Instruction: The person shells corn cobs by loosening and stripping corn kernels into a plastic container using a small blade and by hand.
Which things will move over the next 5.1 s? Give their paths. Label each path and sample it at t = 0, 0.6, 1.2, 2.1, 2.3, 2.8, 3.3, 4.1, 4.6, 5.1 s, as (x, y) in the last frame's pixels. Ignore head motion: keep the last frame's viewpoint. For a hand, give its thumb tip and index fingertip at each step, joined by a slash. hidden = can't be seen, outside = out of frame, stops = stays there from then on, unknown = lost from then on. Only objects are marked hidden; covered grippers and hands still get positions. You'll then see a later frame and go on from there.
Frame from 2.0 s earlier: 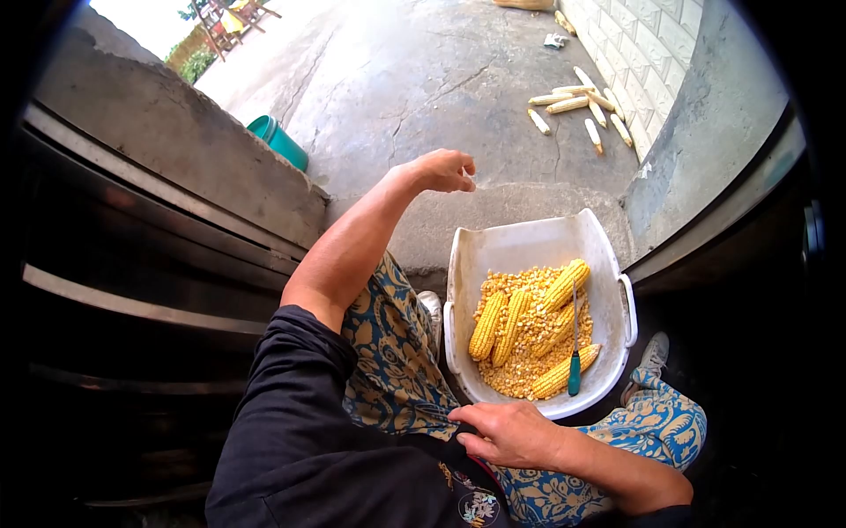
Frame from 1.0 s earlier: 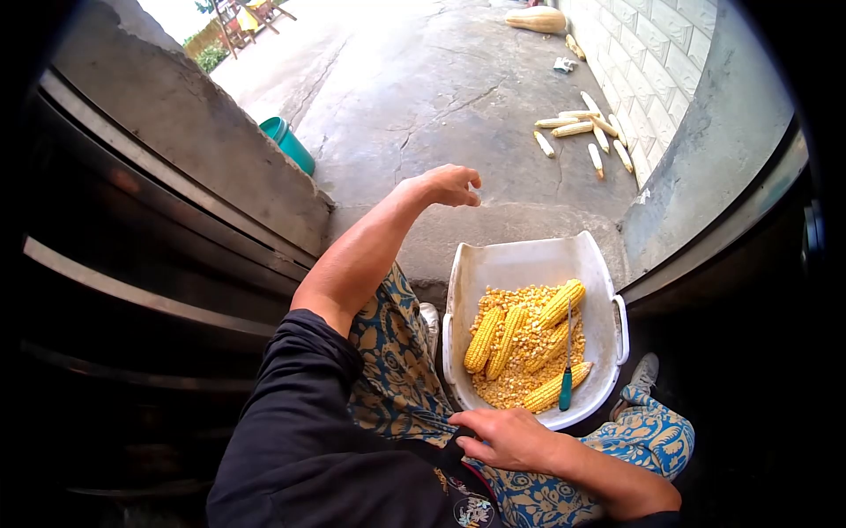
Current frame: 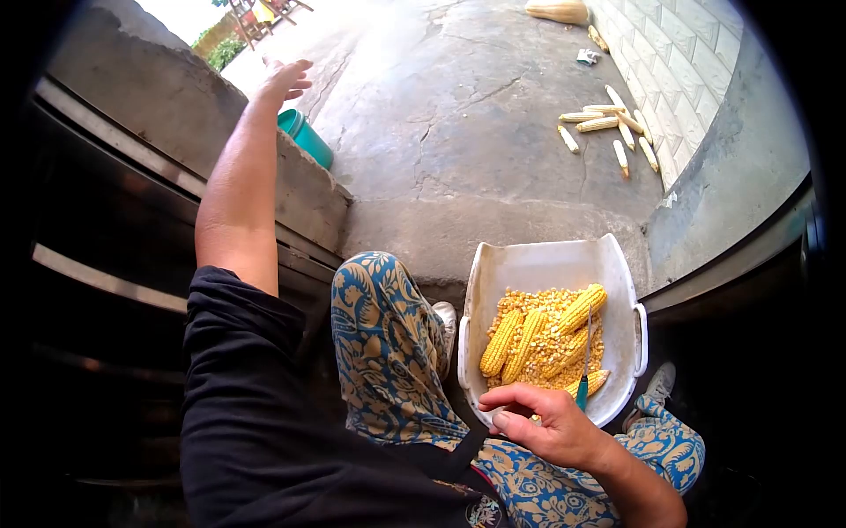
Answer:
green-handled screwdriver: (586, 366) (586, 366) (586, 366) (586, 366) (586, 366) (586, 366) (586, 366) (592, 367) (577, 366) (591, 346)
large yellow corn cob: (580, 309) (580, 309) (580, 309) (580, 309) (580, 309) (580, 309) (580, 309) (583, 309) (576, 311) (546, 293)
left hand: (312, 63)/(259, 60) (257, 85)/(224, 88) (261, 91)/(237, 95) (263, 92)/(237, 96) (261, 93)/(236, 97) (269, 99)/(227, 95) (427, 149)/(424, 124) (580, 323)/(574, 297) (572, 331)/(560, 315) (544, 278)/(551, 286)

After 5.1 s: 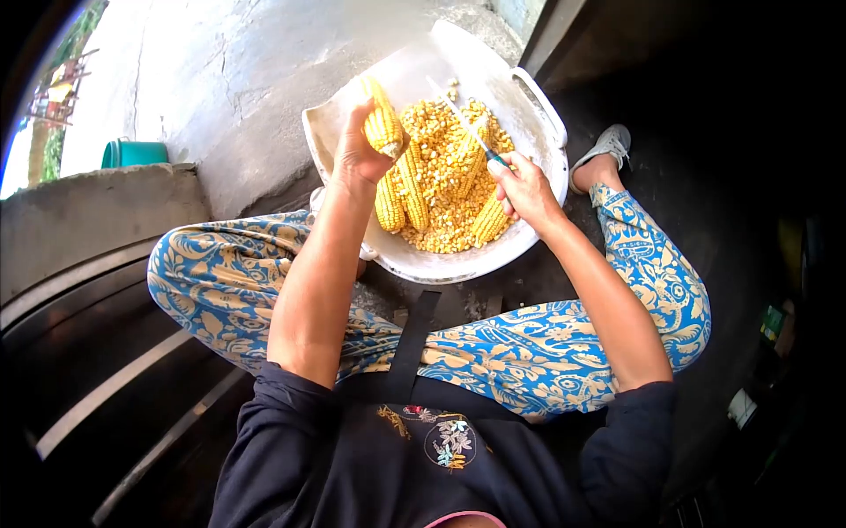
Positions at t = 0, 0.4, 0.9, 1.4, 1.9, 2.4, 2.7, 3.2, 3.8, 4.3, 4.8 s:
green-handled screwdriver: (481, 143) (460, 243) (465, 304) (460, 324) (456, 322) (456, 334) (455, 331) (449, 322) (448, 313) (445, 322) (438, 315)
large yellow corn cob: (379, 117) (353, 168) (370, 164) (380, 164) (376, 167) (390, 170) (389, 166) (380, 162) stops
left hand: (367, 104)/(388, 105) (328, 145)/(367, 144) (360, 139)/(391, 142) (352, 145)/(401, 144) (361, 150)/(394, 151) (378, 147)/(409, 154) (379, 141)/(407, 151) (363, 144)/(395, 147) stops
right hand: (490, 165)/(491, 172) (522, 315)/(515, 264) (500, 378)/(503, 339) (492, 395)/(496, 362) (480, 386)/(476, 354) (482, 397)/(481, 366) (476, 393)/(476, 362) (469, 380)/(471, 348) (475, 374)/(474, 341) (473, 383)/(469, 351) (456, 375)/(456, 340)

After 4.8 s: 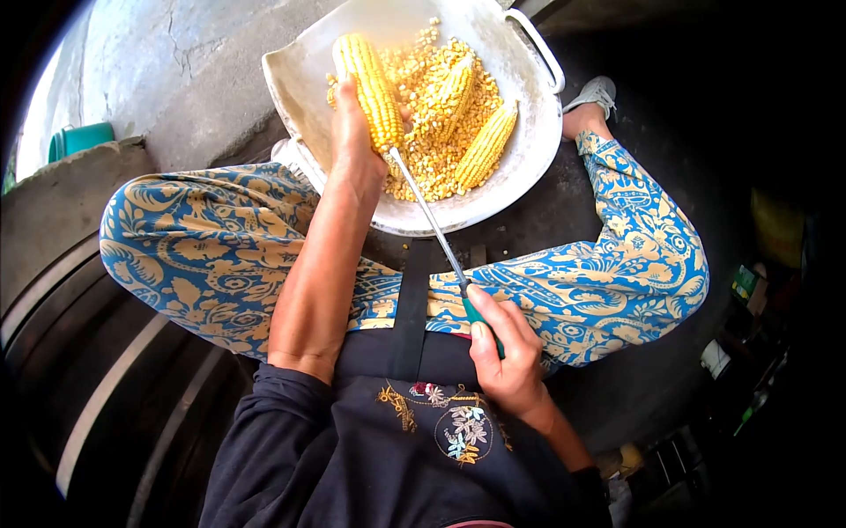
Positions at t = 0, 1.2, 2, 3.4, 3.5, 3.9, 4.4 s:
green-handled screwdriver: (453, 261) (457, 225) (460, 258) (435, 235) (431, 238) (428, 221) (410, 202)
large yellow corn cob: (370, 94) (368, 92) (360, 102) (362, 127) (361, 128) (360, 129) (354, 130)
left hand: (344, 75)/(382, 80) (356, 76)/(374, 80) (309, 67)/(370, 68) (320, 90)/(367, 93) stops
right hand: (473, 329)/(474, 289) (492, 280)/(482, 245) (488, 329)/(496, 291) (467, 289)/(456, 257) (451, 297)/(450, 254) (455, 268)/(443, 234) (433, 262)/(425, 222)

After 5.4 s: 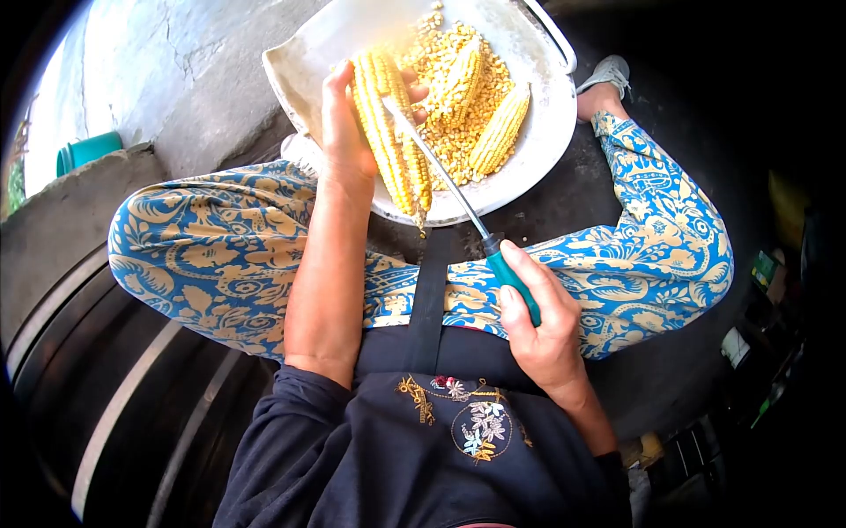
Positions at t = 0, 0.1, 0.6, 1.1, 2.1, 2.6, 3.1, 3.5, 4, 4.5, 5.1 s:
green-handled screwdriver: (476, 220) (473, 225) (453, 211) (430, 205) (439, 96) (494, 110) (453, 107) stops
large yellow corn cob: (394, 136) (394, 136) (393, 142) (377, 137) (397, 161) (415, 149) (376, 126) (354, 113) (395, 136) (421, 146) (421, 160)
left hand: (343, 60)/(392, 60) (342, 63)/(397, 69) (335, 71)/(388, 83) (317, 74)/(362, 79) (388, 79)/(420, 93) (381, 70)/(437, 77) (341, 61)/(351, 62) (310, 62)/(345, 59) (377, 64)/(407, 67) (283, 95)/(289, 36) (238, 181)/(252, 87)
right hand: (506, 289)/(511, 242) (499, 297)/(504, 249) (491, 271)/(478, 235) (456, 273)/(449, 228) (487, 118)/(475, 99) (511, 156)/(515, 123) (543, 131)/(543, 109) (527, 123)/(529, 104) (427, 156)/(433, 120) (426, 182)/(455, 150) (509, 104)/(514, 103)

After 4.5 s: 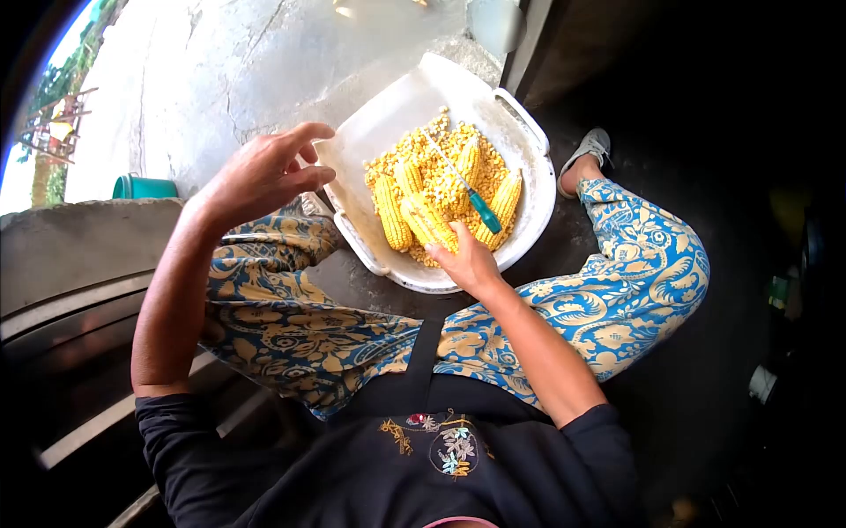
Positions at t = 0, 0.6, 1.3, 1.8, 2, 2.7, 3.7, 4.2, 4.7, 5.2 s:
tapered yellow corn cob: (500, 210) (497, 214) (477, 167) (488, 177) stops
left hand: (325, 174)/(329, 138) (295, 221)/(308, 166) (355, 302)/(386, 273) (351, 321)/(379, 290) (351, 324)/(381, 290) (368, 313)/(385, 291) (375, 284)/(386, 244) (375, 267)/(383, 227) (366, 251)/(368, 214) (360, 256)/(364, 217)
right hand: (427, 248)/(453, 226) (503, 186)/(510, 186) (468, 154)/(493, 125) (470, 160)/(491, 143) (455, 174)/(475, 144) (451, 183)/(473, 160) (439, 150)/(448, 117) (454, 103)/(447, 84) (489, 106)/(483, 83) (495, 101)/(490, 83)

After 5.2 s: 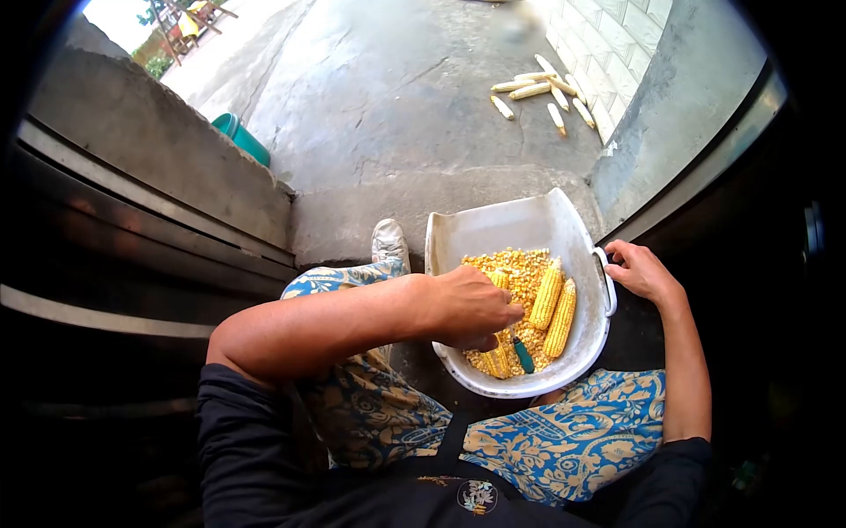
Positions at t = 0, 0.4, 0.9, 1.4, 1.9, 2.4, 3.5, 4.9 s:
large yellow corn cob: (494, 355) (494, 355) (494, 355) (494, 355) (494, 355) (487, 339) (517, 288) (502, 308)
left hand: (484, 343)/(499, 315) (484, 345)/(499, 315) (486, 340)/(501, 312) (485, 338)/(497, 310) (473, 321)/(495, 295) (463, 328)/(486, 309) (498, 288)/(485, 261) (461, 319)/(466, 288)
right hand: (609, 270)/(609, 252) (608, 269)/(608, 252) (609, 269)/(608, 254) (608, 270)/(606, 253) (584, 293)/(580, 272) (588, 314)/(585, 300) (564, 305)/(556, 291) (556, 300)/(542, 308)

